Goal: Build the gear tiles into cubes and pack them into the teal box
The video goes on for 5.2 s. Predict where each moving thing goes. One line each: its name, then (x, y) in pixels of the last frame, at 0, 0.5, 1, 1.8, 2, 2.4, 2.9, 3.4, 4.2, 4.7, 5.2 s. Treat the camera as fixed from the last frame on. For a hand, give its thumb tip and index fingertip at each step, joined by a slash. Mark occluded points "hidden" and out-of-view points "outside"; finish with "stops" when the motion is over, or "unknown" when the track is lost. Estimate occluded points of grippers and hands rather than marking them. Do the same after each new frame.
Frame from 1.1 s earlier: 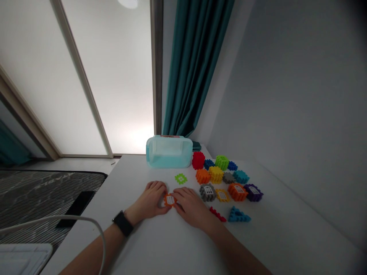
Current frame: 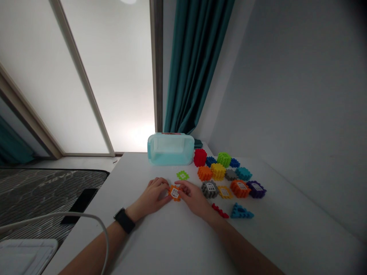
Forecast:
orange gear tile with white window: (175, 193) (171, 190) (172, 186) (171, 186) (173, 185) (172, 185) (176, 191) (175, 191) (173, 189) (172, 184) (175, 184)
left hand: (171, 197)/(172, 193) (169, 187)/(169, 189) (169, 184)/(169, 184) (166, 187)/(168, 178) (167, 194)/(168, 177) (167, 194)/(168, 181) (169, 187)/(171, 192) (171, 189)/(172, 193) (170, 195)/(172, 188) (168, 192)/(168, 180) (172, 193)/(170, 179)
right hand: (178, 191)/(174, 184) (175, 193)/(172, 186) (174, 190)/(177, 189) (180, 192)/(173, 186) (181, 190)/(176, 184) (181, 191)/(175, 187) (180, 184)/(179, 186) (180, 184)/(179, 185) (181, 193)/(176, 193) (180, 193)/(174, 188) (181, 191)/(176, 184)

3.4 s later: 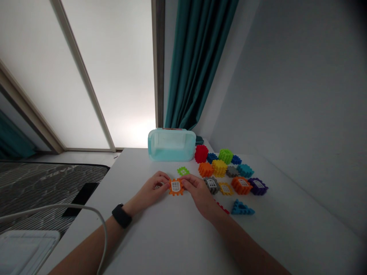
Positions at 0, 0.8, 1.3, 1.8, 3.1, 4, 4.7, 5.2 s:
orange gear tile with white window: (176, 186) (174, 185) (173, 180) (176, 180) (246, 180) stops
left hand: (171, 184)/(172, 189) (171, 190)/(172, 184) (168, 188)/(169, 176) (173, 188)/(171, 175) (242, 189)/(237, 176) (244, 188)/(239, 179) (243, 188)/(238, 179) (243, 189)/(237, 176)
right hand: (181, 180)/(179, 181) (182, 188)/(176, 188) (181, 189)/(174, 183) (181, 187)/(177, 180) (253, 187)/(248, 182) (256, 188)/(249, 184) stops

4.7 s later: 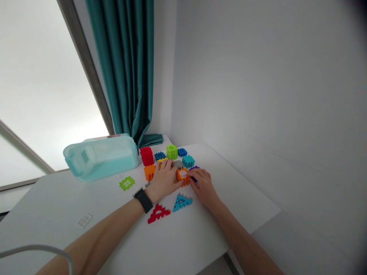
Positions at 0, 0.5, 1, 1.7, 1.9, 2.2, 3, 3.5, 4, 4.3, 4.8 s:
lime green gear tile with white window: (127, 183) (127, 183) (127, 183) (127, 183) (127, 183) (127, 183) (127, 183) (119, 190) (108, 203) (107, 206) (105, 208)
left hand: (183, 181)/(178, 173) (182, 182)/(177, 172) (165, 183)/(163, 174) (95, 204)/(99, 193) (82, 215)/(86, 204) (78, 225)/(87, 213) (91, 211)/(96, 200) (91, 213)/(97, 200) (96, 218)/(102, 202) (97, 220)/(102, 201) (96, 222)/(98, 207)
right hand: (191, 179)/(186, 177) (192, 178)/(188, 176) (178, 179)/(172, 178) (119, 205)/(109, 201) (109, 223)/(100, 218) (107, 226)/(97, 221) (114, 218)/(106, 208) (115, 220)/(107, 213) (108, 226)/(97, 223) (107, 227)/(95, 225) (109, 222)/(94, 216)

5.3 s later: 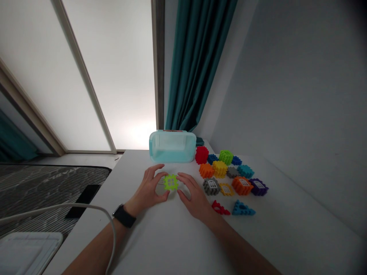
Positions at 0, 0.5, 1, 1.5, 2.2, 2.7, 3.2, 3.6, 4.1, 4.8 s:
lime green gear tile with white window: (171, 183) (173, 185) (174, 183) (174, 183) (171, 185) (172, 189) (179, 200) (181, 199) (179, 191) (169, 193)
left hand: (166, 190)/(168, 176) (167, 194)/(171, 179) (174, 188)/(175, 190) (172, 184)/(169, 193) (168, 179)/(166, 185) (170, 183)/(170, 186) (167, 187)/(169, 187) (168, 192)/(171, 191) (174, 194)/(173, 196) (174, 188)/(174, 184)
right hand: (181, 191)/(176, 178) (182, 190)/(175, 185) (181, 187)/(179, 187) (181, 192)/(175, 178) (179, 195)/(172, 188) (181, 192)/(174, 187) (177, 202)/(171, 193) (179, 207)/(173, 189) (182, 189)/(177, 181) (176, 195)/(176, 187)

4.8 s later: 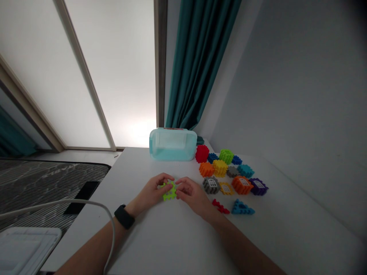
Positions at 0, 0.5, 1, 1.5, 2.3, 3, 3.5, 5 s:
lime green gear tile with white window: (169, 191) (170, 191) (174, 185) (175, 183) (175, 185) (176, 183) (177, 186) (185, 174)
left hand: (174, 186)/(173, 182) (174, 185)/(172, 179) (173, 194)/(173, 178) (171, 191)/(172, 176) (173, 191)/(174, 185) (170, 182)/(168, 188) (172, 183)/(171, 187) (182, 182)/(180, 168)
right hand: (175, 193)/(176, 185) (175, 192)/(175, 186) (180, 186)/(181, 181) (181, 185)/(181, 180) (183, 186)/(178, 185) (183, 181)/(181, 179) (182, 187)/(179, 188) (193, 181)/(185, 175)

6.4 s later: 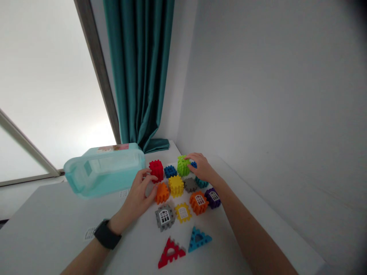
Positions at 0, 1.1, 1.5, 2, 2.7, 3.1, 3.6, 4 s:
small white window insert: (124, 193) (124, 193) (124, 193) (124, 193) hidden hidden (103, 226) (89, 240)
left hand: (154, 186)/(158, 182) (155, 187)/(159, 182) (157, 188)/(160, 183) (157, 188)/(160, 186) (118, 203)/(122, 200) (90, 230)/(96, 227) (87, 246)/(95, 240) (88, 248)/(85, 247)
right hand: (189, 166)/(185, 161) (190, 166)/(185, 162) (190, 167)/(185, 162) (181, 171)/(176, 165) (143, 198)/(135, 195) (122, 220)/(119, 215) (110, 250)/(103, 240) (111, 243)/(109, 241)

